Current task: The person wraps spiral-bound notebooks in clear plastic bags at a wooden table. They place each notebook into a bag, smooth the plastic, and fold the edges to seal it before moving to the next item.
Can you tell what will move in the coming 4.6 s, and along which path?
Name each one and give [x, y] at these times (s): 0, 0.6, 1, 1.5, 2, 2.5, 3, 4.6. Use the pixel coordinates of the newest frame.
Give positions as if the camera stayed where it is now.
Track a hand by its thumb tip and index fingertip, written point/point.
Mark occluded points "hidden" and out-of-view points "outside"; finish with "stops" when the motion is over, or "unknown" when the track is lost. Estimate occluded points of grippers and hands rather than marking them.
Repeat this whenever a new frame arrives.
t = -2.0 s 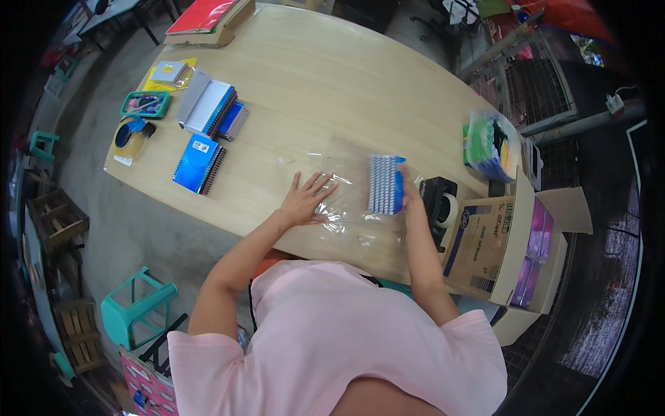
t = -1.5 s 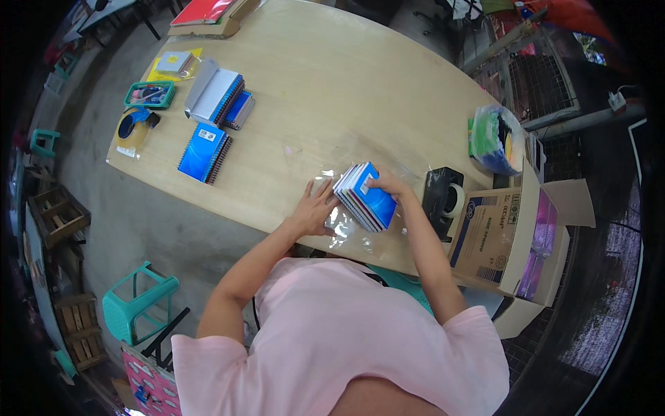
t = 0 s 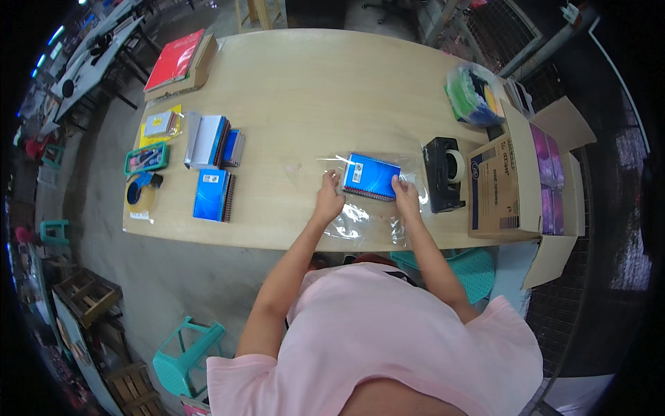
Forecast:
left hand: [338, 196]/[332, 170] [333, 214]/[339, 199] [352, 207]/[354, 191] [358, 191]/[347, 189] [360, 183]/[350, 182] [365, 228]/[375, 212] [380, 216]/[381, 186] [378, 206]/[377, 179]
right hand: [393, 176]/[397, 180] [393, 201]/[400, 196] [379, 219]/[382, 214] [393, 202]/[392, 194] [382, 201]/[388, 192] [393, 185]/[397, 187] [395, 181]/[399, 185] [384, 160]/[380, 156]

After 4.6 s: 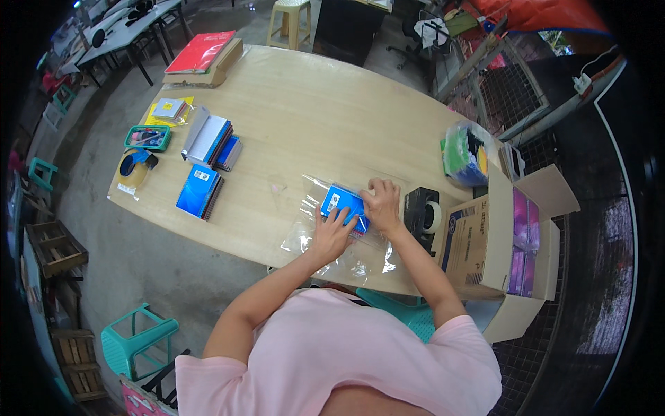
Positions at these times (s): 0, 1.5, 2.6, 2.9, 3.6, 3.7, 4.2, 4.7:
left hand: [352, 242]/[357, 216] [338, 227]/[344, 197] [332, 234]/[348, 217] [335, 234]/[351, 219] [350, 228]/[346, 205] [351, 228]/[347, 203] [325, 232]/[337, 226] [332, 225]/[345, 209]
right hand: [367, 199]/[364, 194] [364, 205]/[361, 193] [352, 203]/[349, 198] [350, 204]/[347, 202] [349, 209]/[348, 208] [347, 208]/[347, 209] [340, 230]/[346, 207] [341, 224]/[346, 206]

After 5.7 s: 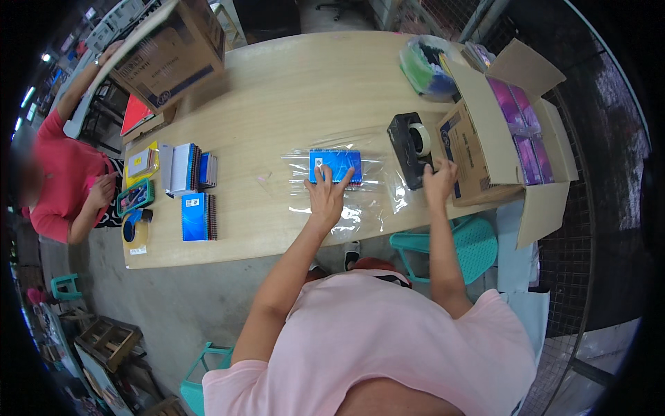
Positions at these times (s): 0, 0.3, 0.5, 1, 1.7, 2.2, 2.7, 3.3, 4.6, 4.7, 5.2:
stack of blue spiral notebooks: [336, 167] [334, 167] [337, 166] [335, 168] [335, 167] [332, 168] [338, 165] [345, 165] [346, 178] stops
left hand: [334, 188]/[350, 169] [336, 191]/[351, 168] [335, 192]/[355, 169] [334, 186]/[350, 170] [331, 189]/[351, 172] [330, 193]/[349, 168] [341, 183]/[332, 174] [344, 162]/[325, 159] [346, 208]/[336, 180] [341, 211]/[337, 178] [331, 221]/[350, 185]
right hand: [427, 164]/[433, 157] [427, 162]/[427, 165] [439, 175]/[438, 175] [374, 173]/[370, 174] [332, 177]/[339, 164] [339, 153]/[344, 140] [337, 159]/[337, 141] [367, 133]/[369, 124] [377, 168]/[367, 163] [375, 163]/[367, 163] [361, 165]/[357, 160]

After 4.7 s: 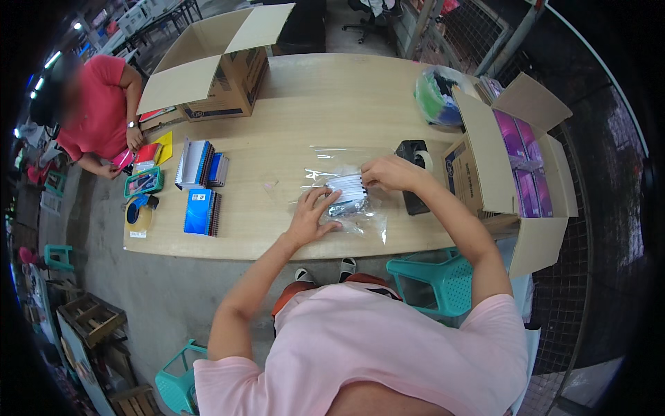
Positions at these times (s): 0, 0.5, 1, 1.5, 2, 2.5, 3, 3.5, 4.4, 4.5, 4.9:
left hand: [340, 227]/[339, 194] [328, 235]/[351, 202] [326, 233]/[353, 204] [338, 238]/[352, 198] [332, 233]/[349, 196] [332, 234]/[349, 200] [336, 231]/[352, 199] [342, 185]/[343, 177] [319, 185]/[313, 168] [321, 168]/[320, 157] [325, 148]/[318, 147]
right hand: [377, 184]/[370, 184] [363, 185]/[360, 180] [351, 192]/[350, 189] [343, 190]/[347, 146] [419, 179]/[427, 178] [432, 206]/[432, 211] [360, 192]/[370, 146] [362, 199]/[367, 165] [368, 203]/[370, 186] [364, 185]/[369, 166] [355, 177]/[362, 152]

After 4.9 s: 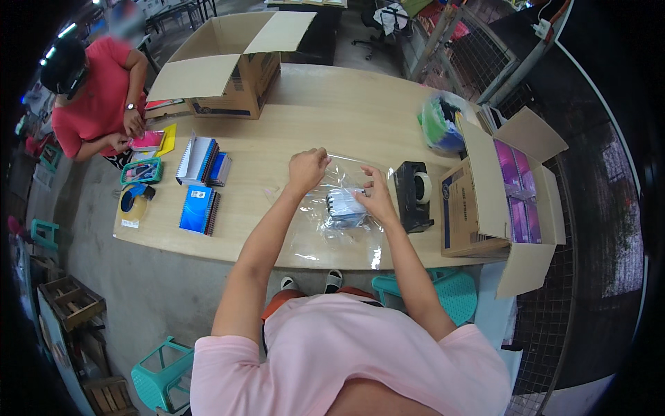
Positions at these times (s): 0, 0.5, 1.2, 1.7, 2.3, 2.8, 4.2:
stack of blue spiral notebooks: [346, 206] [345, 205] [347, 208] [342, 208] [338, 211] [338, 225] [346, 228]
clear plastic wrapping sheet: [342, 213] [340, 211] [343, 216] [341, 212] [345, 214] [340, 224] [356, 189]
left hand: [329, 159]/[322, 158] [332, 156]/[328, 152] [323, 224]/[310, 182] [341, 228]/[322, 198] [334, 206]/[328, 203] [322, 228]/[333, 212] [350, 234]/[336, 213]
right hand: [355, 190]/[365, 168] [352, 196]/[354, 173] [345, 189]/[337, 173] [373, 204]/[358, 195] [355, 196]/[357, 196] [338, 207]/[330, 207] [346, 151]/[351, 146]

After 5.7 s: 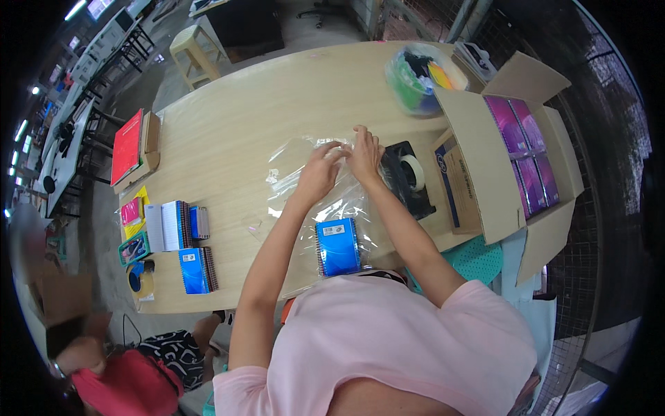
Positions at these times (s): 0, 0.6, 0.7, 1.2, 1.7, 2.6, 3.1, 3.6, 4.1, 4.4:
clear plastic wrapping sheet: [319, 191] [342, 197] [343, 198] [328, 211] [326, 229] [334, 225] [333, 229] [336, 212] [337, 231] [338, 241]
black tape dispenser: [407, 180] [423, 181] [428, 174] [388, 158] stops
left hand: [336, 169]/[344, 151] [354, 181]/[353, 154] [361, 180]/[359, 154] [272, 177]/[266, 159] [302, 256]/[309, 237] [340, 297]/[329, 268] [311, 283]/[316, 274] [315, 254]/[295, 238] [301, 280]/[302, 276] [294, 263]/[293, 239]
right hand: [349, 147]/[358, 131] [424, 207]/[441, 203] [432, 203]/[446, 198] [397, 189]/[424, 171] [361, 215]/[372, 200] [303, 192]/[287, 165] [334, 285]/[332, 269] [381, 219]/[376, 216] [377, 270]/[372, 261] [381, 247]/[379, 233]

